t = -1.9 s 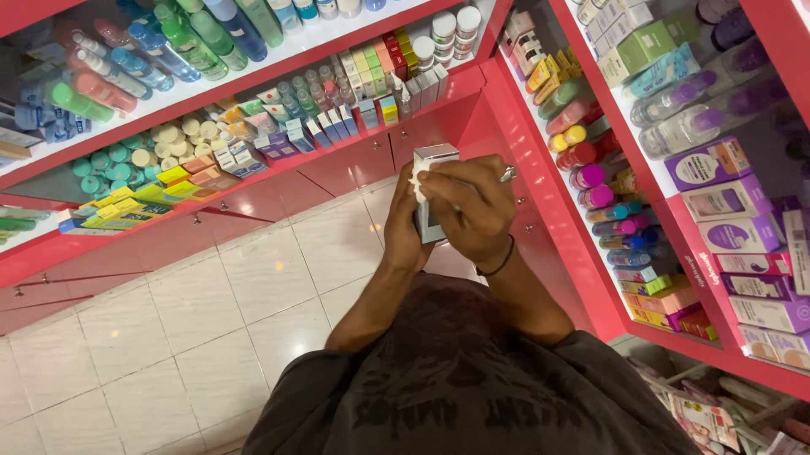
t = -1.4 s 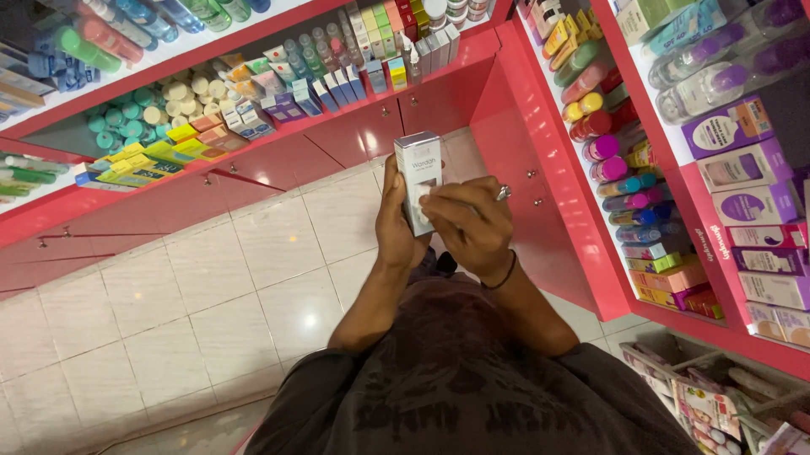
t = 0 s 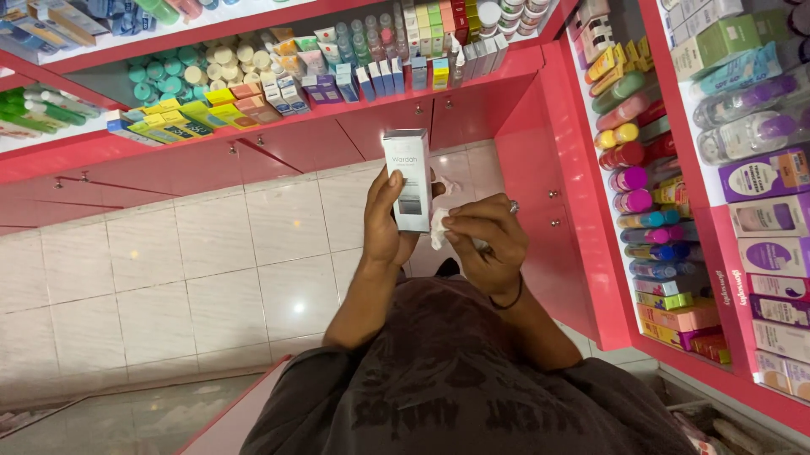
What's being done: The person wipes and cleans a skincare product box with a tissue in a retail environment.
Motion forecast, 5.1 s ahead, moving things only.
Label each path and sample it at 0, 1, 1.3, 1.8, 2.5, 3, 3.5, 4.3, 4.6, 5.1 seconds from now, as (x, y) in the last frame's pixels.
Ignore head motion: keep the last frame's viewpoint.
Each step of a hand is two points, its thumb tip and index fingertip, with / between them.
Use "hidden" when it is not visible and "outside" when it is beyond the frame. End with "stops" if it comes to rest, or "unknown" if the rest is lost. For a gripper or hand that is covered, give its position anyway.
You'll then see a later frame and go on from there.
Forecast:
white and silver skincare box: (408, 181) (358, 171) (347, 162) (332, 155) (301, 121) (297, 126) (333, 158) (373, 146) (382, 125) (394, 115)
crumpled white tissue: (439, 227) (337, 135) (321, 131) (312, 102) (278, 169) (289, 150) (306, 125) (363, 93) (378, 129) (382, 147)
left hand: (393, 177)/(414, 155) (339, 151)/(360, 127) (326, 143)/(344, 119) (311, 137)/(334, 111) (276, 104)/(302, 73) (280, 112)/(301, 78) (313, 142)/(337, 116) (357, 131)/(377, 105) (361, 108)/(379, 86) (375, 102)/(391, 76)
right hand: (447, 226)/(442, 222) (334, 150)/(334, 133) (318, 151)/(313, 140) (311, 116)/(307, 105) (284, 178)/(275, 173) (293, 162)/(286, 156) (309, 139)/(300, 129) (363, 105)/(358, 97) (377, 135)/(373, 130) (384, 155)/(377, 146)

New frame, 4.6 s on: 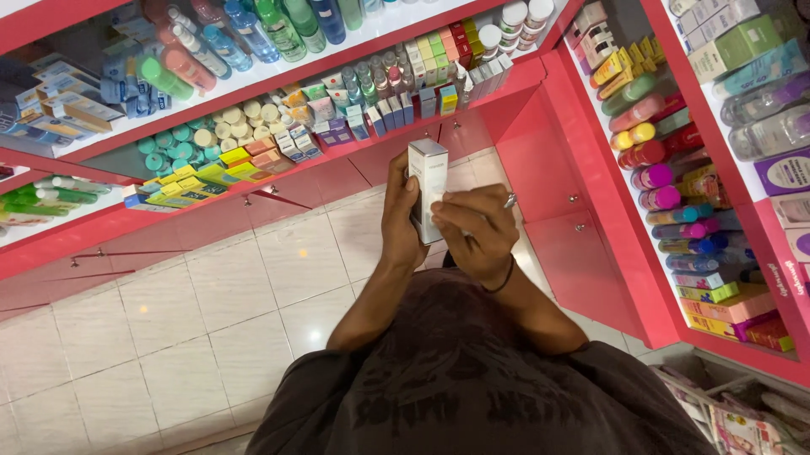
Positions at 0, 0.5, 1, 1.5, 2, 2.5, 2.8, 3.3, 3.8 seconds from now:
white and silver skincare box: (428, 191) (437, 178) (460, 201) (465, 206) (452, 188) (477, 208) (475, 205) (454, 185) (475, 202)
crumpled white tissue: (435, 205) (437, 217) (462, 183) (485, 166) (457, 233) (498, 172) (493, 171) (467, 229) (499, 161)
left hand: (408, 180)/(418, 152) (419, 170)/(427, 140) (443, 190)/(448, 159) (448, 198)/(456, 168) (436, 182)/(446, 148) (462, 199)/(469, 168) (459, 198)/(466, 166) (437, 176)/(435, 140) (456, 193)/(459, 160)
right hand: (435, 210)/(431, 207) (440, 225)/(433, 218) (466, 194)/(461, 191) (484, 180)/(480, 174) (461, 241)/(456, 236) (499, 184)/(492, 178) (495, 181)/(490, 176) (471, 234)/(466, 231) (500, 176)/(496, 168)

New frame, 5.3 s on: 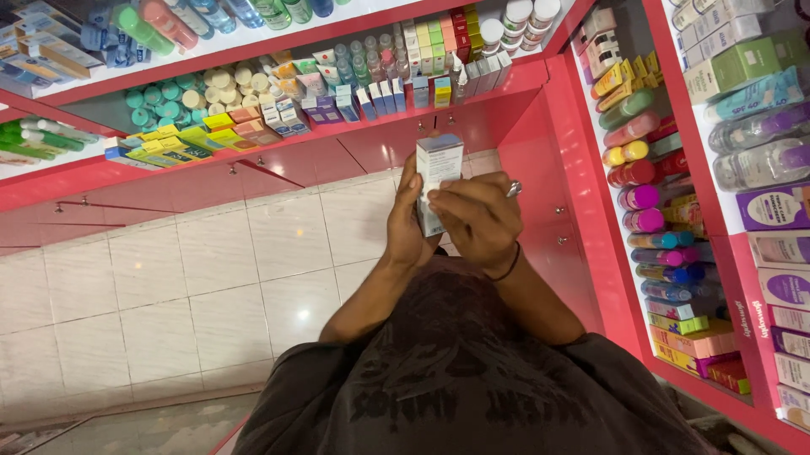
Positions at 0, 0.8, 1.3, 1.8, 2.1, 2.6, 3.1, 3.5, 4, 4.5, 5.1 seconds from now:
white and silver skincare box: (437, 185) (439, 193) (413, 163) (412, 161) (426, 167) (435, 192) (404, 194) (364, 179) (325, 142) (316, 149) (306, 171)
crumpled white tissue: (430, 191) (447, 151) (412, 212) (430, 194) (425, 202) (444, 155) (392, 158) (363, 146) (327, 182) (308, 183) (264, 140)
left hand: (413, 177)/(431, 136) (419, 184)/(436, 147) (388, 158)/(401, 118) (387, 157)/(397, 118) (402, 162)/(415, 123) (409, 184)/(428, 146) (378, 185)/(395, 149) (337, 170)/(354, 133) (297, 140)/(313, 102) (286, 143)/(300, 104) (275, 163)/(292, 128)
right hand: (434, 198)/(429, 195) (446, 166)/(443, 159) (417, 215)/(411, 212) (435, 203)/(429, 199) (428, 207)/(423, 203) (445, 167)/(439, 163) (395, 173)/(389, 169) (364, 160)/(360, 156) (331, 189)/(323, 186) (313, 191)/(303, 188) (268, 153)/(263, 147)

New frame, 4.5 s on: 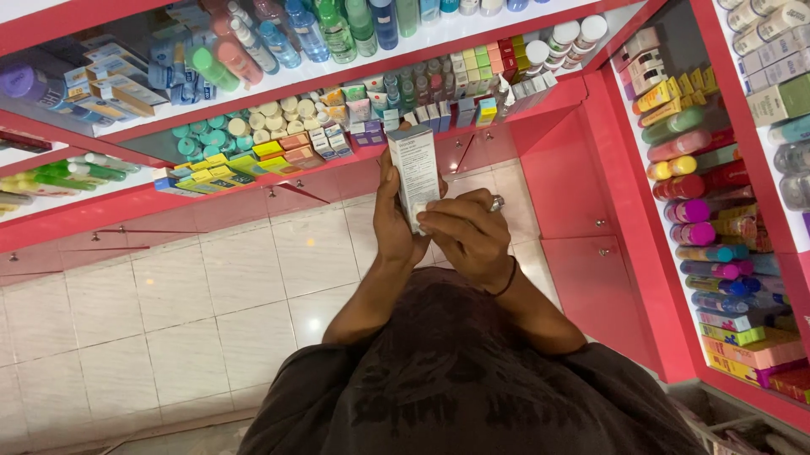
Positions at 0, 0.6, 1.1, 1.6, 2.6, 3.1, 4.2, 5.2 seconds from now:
white and silver skincare box: (416, 177) (402, 198) (374, 216) (373, 224) (356, 224) (335, 224) (367, 235) (362, 230)
crumpled white tissue: (421, 212) (391, 173) (376, 181) (363, 188) (328, 235) (335, 247) (343, 215) (340, 246)
left hand: (391, 172)/(400, 134) (374, 190)/(388, 156) (349, 205)/(367, 170) (348, 215)/(368, 181) (327, 218)/(345, 182) (307, 221)/(326, 183) (351, 233)/(366, 193) (345, 226)/(360, 189)
right hand: (424, 220)/(417, 217) (394, 185)/(389, 180) (376, 196)/(373, 190) (366, 202)/(361, 197) (335, 241)/(331, 236) (337, 255)/(330, 253) (347, 228)/(341, 224) (345, 256)/(339, 253)

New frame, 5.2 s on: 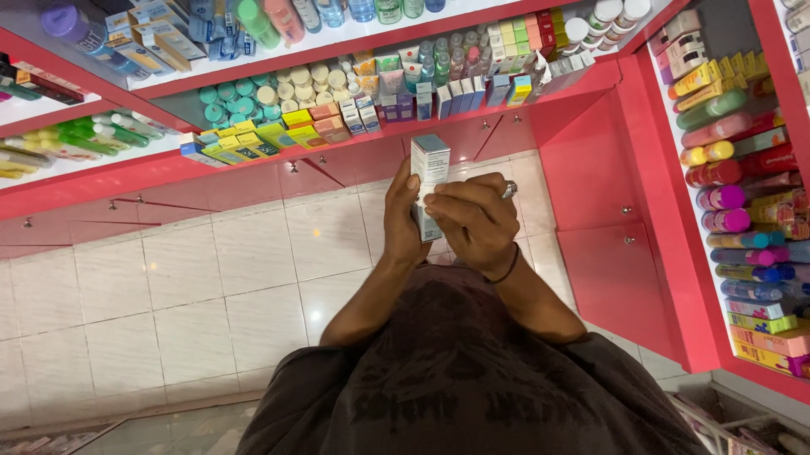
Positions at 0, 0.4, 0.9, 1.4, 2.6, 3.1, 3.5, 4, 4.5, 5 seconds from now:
white and silver skincare box: (429, 187) (424, 186) (416, 179) (415, 172) (426, 190) (428, 190) (403, 167) (408, 176) (427, 192) (409, 173)
crumpled white tissue: (427, 193) (422, 191) (427, 182) (423, 198) (426, 163) (437, 155) (404, 220) (419, 206) (437, 150) (410, 216)
left hand: (414, 181)/(427, 146) (410, 177)/(425, 144) (397, 169)/(416, 135) (397, 163)/(411, 125) (410, 183)/(424, 151) (414, 181)/(427, 146) (386, 170)/(395, 132) (391, 173)/(403, 134) (411, 182)/(427, 149) (395, 173)/(410, 136)
right hand: (430, 204)/(425, 200) (427, 201)/(419, 191) (433, 197)/(422, 191) (429, 206)/(421, 205) (428, 173)/(421, 167) (441, 167)/(433, 162) (412, 228)/(404, 227) (425, 214)/(419, 211) (438, 165)/(433, 158) (414, 217)/(406, 215)

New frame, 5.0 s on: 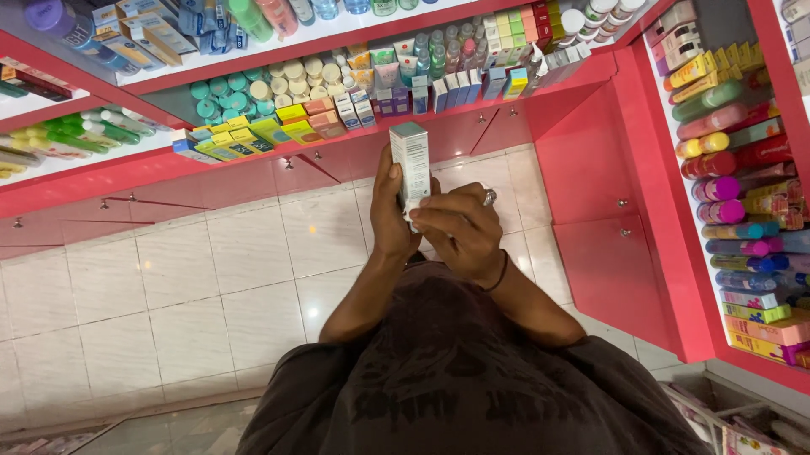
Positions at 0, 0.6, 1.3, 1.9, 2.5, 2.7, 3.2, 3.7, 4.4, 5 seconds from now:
white and silver skincare box: (410, 172) (435, 192) (414, 168) (433, 190) (450, 149) (468, 135) (527, 106) (555, 93) (569, 85) (596, 87)
crumpled white tissue: (413, 215) (449, 148) (422, 225) (442, 171) (491, 203) (521, 199) (584, 149) (606, 125) (616, 122) (659, 121)
left hand: (396, 172)/(411, 135) (417, 186)/(430, 146) (414, 179)/(407, 128) (418, 184)/(430, 150) (444, 151)/(452, 114) (461, 135)/(471, 97) (512, 99)/(490, 63) (539, 91)/(502, 66) (555, 81)/(518, 60) (592, 83)/(540, 58)
right hand: (417, 216)/(409, 214) (452, 161)/(447, 152) (426, 229)/(417, 225) (442, 183)/(435, 176) (495, 205)/(489, 201) (524, 204)/(519, 199) (584, 156)/(583, 151) (602, 131)/(601, 126) (618, 128)/(619, 126) (658, 128)/(659, 123)

